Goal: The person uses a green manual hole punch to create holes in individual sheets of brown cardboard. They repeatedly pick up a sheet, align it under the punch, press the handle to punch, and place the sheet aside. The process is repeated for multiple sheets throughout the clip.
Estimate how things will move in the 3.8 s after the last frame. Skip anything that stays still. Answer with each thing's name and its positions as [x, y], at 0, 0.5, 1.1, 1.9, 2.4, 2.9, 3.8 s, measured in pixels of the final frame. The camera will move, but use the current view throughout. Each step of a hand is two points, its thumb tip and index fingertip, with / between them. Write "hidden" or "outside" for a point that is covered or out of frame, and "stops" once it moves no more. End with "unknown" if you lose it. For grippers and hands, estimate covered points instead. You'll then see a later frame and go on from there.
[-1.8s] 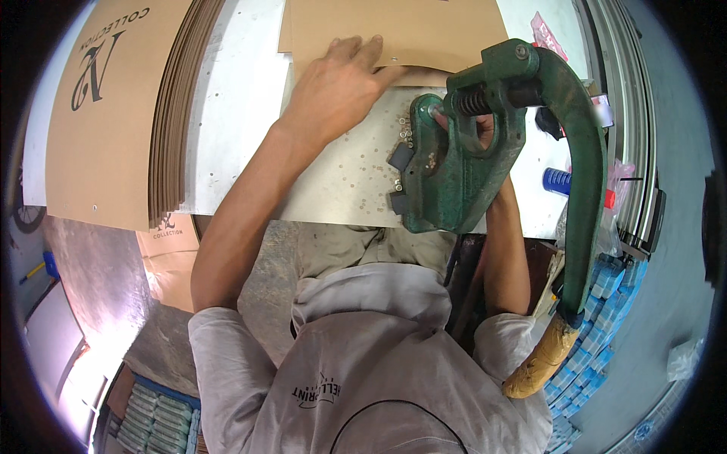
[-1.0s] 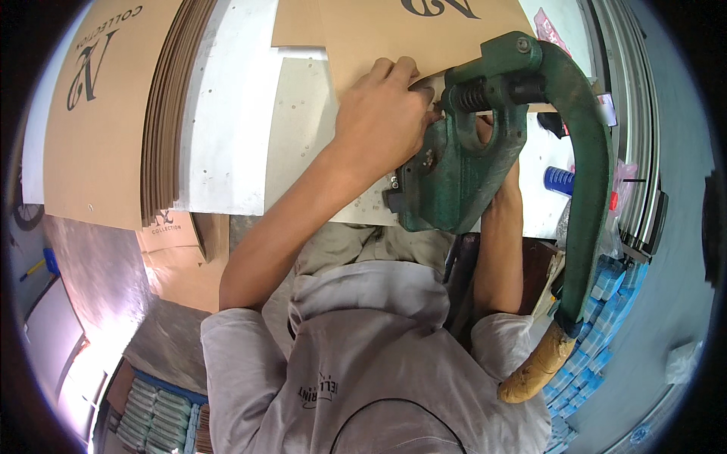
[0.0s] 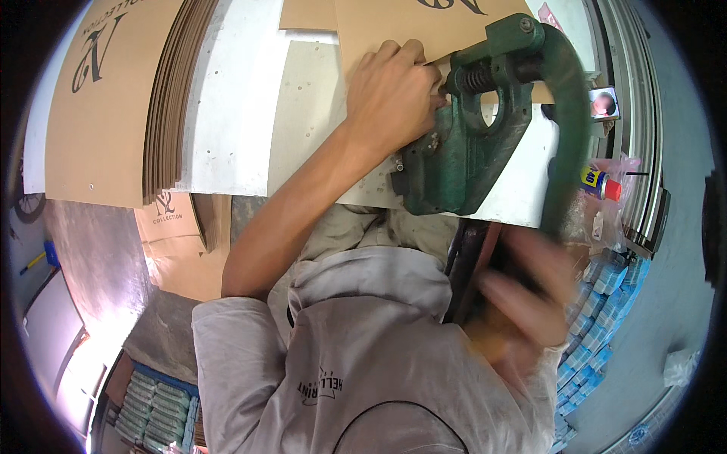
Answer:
green punch lever with taped handle: [571, 153] [591, 151] stops
brown printed cardboard sheet: [420, 23] outside [85, 84] [99, 86] stops
brown printed cardboard sheet: hidden hidden outside outside outside outside [370, 6]
left hand: [429, 92]/[428, 76] [383, 38]/[393, 30] [76, 202]/[83, 197] [417, 32]/[410, 5] [416, 48]/[417, 13] [433, 57]/[432, 17] [416, 83]/[423, 74]
right hand: [481, 344]/[482, 234] [571, 169]/[569, 141] [483, 128]/[485, 118] [440, 108]/[447, 93] [467, 96]/[466, 85] [471, 102]/[471, 93] [478, 101]/[470, 100]

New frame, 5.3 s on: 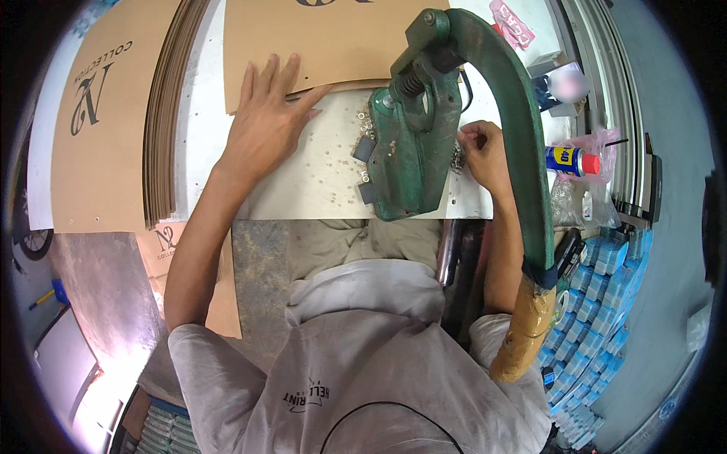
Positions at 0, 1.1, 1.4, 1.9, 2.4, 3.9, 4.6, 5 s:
green punch lever with taped handle: [526, 148] [526, 148] [526, 148] [526, 148] [526, 148] [526, 148] [496, 122] [525, 135]
brown printed cardboard sheet: [318, 34] [368, 28] [367, 26] [370, 37] [384, 9] [325, 31] [331, 44] [320, 34]
left hand: [301, 107]/[327, 80] [367, 96]/[378, 75] [386, 106]/[382, 79] [385, 112]/[379, 94] [345, 51]/[355, 40] [357, 90]/[370, 71] [372, 112]/[380, 91] [333, 106]/[356, 80]
right hand: [464, 136]/[466, 133] [430, 82]/[416, 83] [429, 92]/[418, 89] [522, 221]/[515, 177] [568, 182]/[556, 137] [430, 93]/[423, 86] [439, 232]/[437, 210] [456, 135]/[457, 125]

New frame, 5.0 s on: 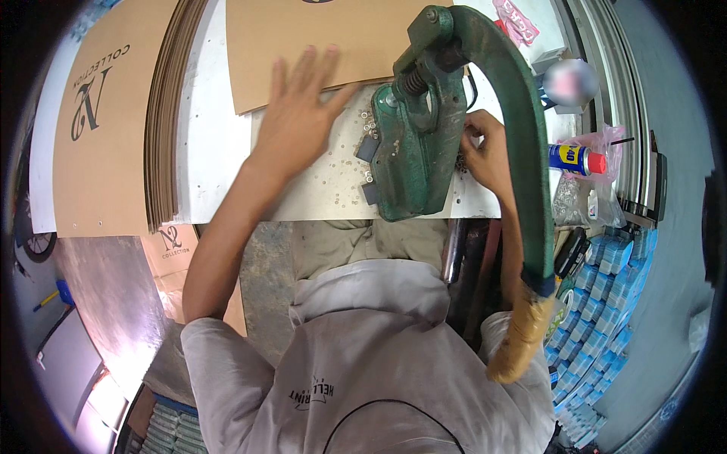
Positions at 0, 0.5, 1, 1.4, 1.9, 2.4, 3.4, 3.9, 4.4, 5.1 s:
brown printed cardboard sheet: [318, 32] [338, 32] [360, 30] [359, 36] outside [69, 201] [89, 136] stops
brown printed cardboard sheet: hidden hidden hidden hidden hidden outside outside [331, 18] [330, 32] [329, 27]
left hand: [334, 105]/[356, 78] [318, 95]/[349, 70] [371, 98]/[378, 80] [387, 112]/[381, 93] [336, 56]/[348, 44] [66, 223]/[62, 219] [349, 63]/[353, 30] [334, 82]/[364, 64] [389, 112]/[384, 91] [357, 97]/[378, 79]
right hand: [460, 133]/[461, 122] [411, 109]/[412, 90] [433, 91]/[426, 86] [536, 217]/[545, 160] [632, 287]/[626, 174] [456, 137]/[453, 115] [410, 111]/[410, 92] [438, 87]/[424, 85] [482, 120]/[485, 113] [463, 131]/[464, 121]

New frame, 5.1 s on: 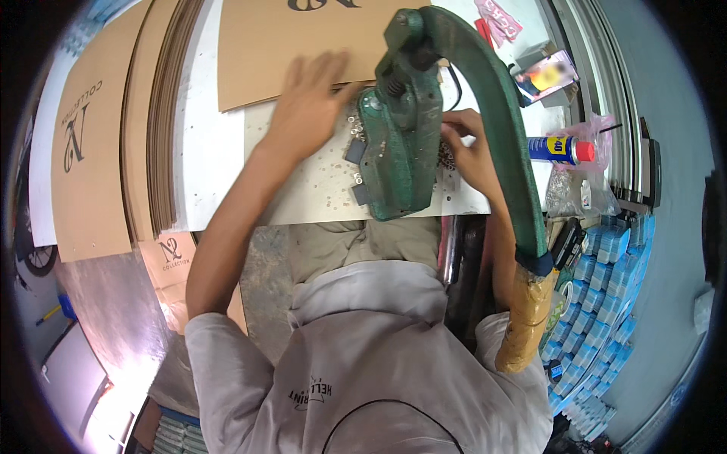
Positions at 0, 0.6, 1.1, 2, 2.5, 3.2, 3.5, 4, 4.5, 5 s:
green punch lever with taped handle: [505, 142] [505, 142] [505, 142] [505, 142] [505, 142] [505, 142] [505, 142] [505, 142] [505, 142] [459, 113]
brown printed cardboard sheet: [312, 34] [329, 35] [317, 28] [340, 33] [346, 43] outside [304, 21] [309, 21] [306, 41] [311, 46]
left hand: [342, 100]/[362, 82] [307, 97]/[334, 71] [298, 99]/[331, 72] [347, 92]/[359, 76] [372, 109]/[367, 93] [266, 26]/[268, 30] [341, 86]/[327, 86] [321, 73]/[334, 52] [371, 111]/[366, 93] [371, 111]/[370, 92]
right hand: [447, 126]/[448, 116] [421, 131]/[425, 110] [396, 110]/[400, 89] [416, 78]/[404, 78] [475, 190]/[476, 159] [427, 112]/[426, 106] [392, 111]/[391, 98] [397, 109]/[397, 93] [416, 98]/[409, 97] [387, 287]/[375, 230]

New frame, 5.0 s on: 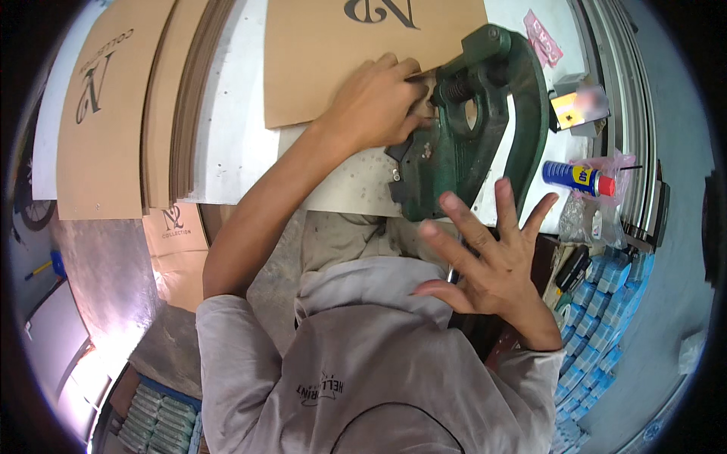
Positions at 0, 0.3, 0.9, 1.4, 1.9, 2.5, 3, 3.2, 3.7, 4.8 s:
green punch lever with taped handle: [529, 136] [566, 153] [566, 153] [566, 153] [566, 153] [524, 126] [563, 148] stops
brown printed cardboard sheet: [369, 34] [360, 17] [365, 19] [389, 21] [412, 29] [416, 36] [244, 18] [75, 100] [110, 114] [117, 104]
left hand: [417, 112]/[419, 92] [393, 95]/[408, 73] [331, 90]/[375, 66] [367, 83]/[388, 66] [418, 106]/[420, 84] [420, 113]/[420, 97] [202, 18]/[208, 10] [53, 181]/[61, 152] [98, 218]/[106, 222] [398, 50]/[391, 35]
right hand: [428, 292]/[425, 234] [587, 248]/[596, 185] [457, 122]/[460, 110] [462, 89]/[451, 88] [467, 105]/[459, 102] [436, 312]/[420, 230] [497, 146]/[504, 123] [472, 158]/[473, 135] [476, 128]/[471, 118] [475, 86]/[464, 92]

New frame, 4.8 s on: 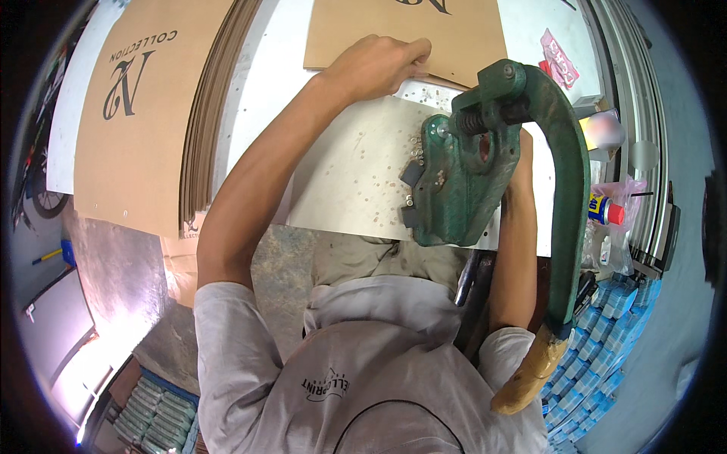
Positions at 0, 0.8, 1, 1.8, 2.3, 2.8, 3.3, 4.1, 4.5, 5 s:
brown printed cardboard sheet: [407, 23] [388, 57] [390, 58] [377, 54] [394, 56] [401, 52] [432, 65] [423, 43] [421, 12] [386, 26]
left hand: [420, 75]/[414, 58] [436, 143]/[434, 122] [440, 142]/[436, 120] [421, 119]/[432, 106] [352, 114]/[382, 91] [380, 99]/[408, 81] [442, 142]/[437, 120] [398, 102]/[419, 84] [358, 25]/[359, 12] [413, 100]/[404, 93]
right hand: [494, 116]/[483, 121] [477, 128]/[472, 123] [474, 134]/[471, 132] [569, 229]/[567, 186] [479, 148]/[485, 140] [463, 138]/[461, 125] [488, 143]/[483, 141] [541, 176]/[545, 152] [473, 131]/[473, 126] [454, 134]/[452, 119]

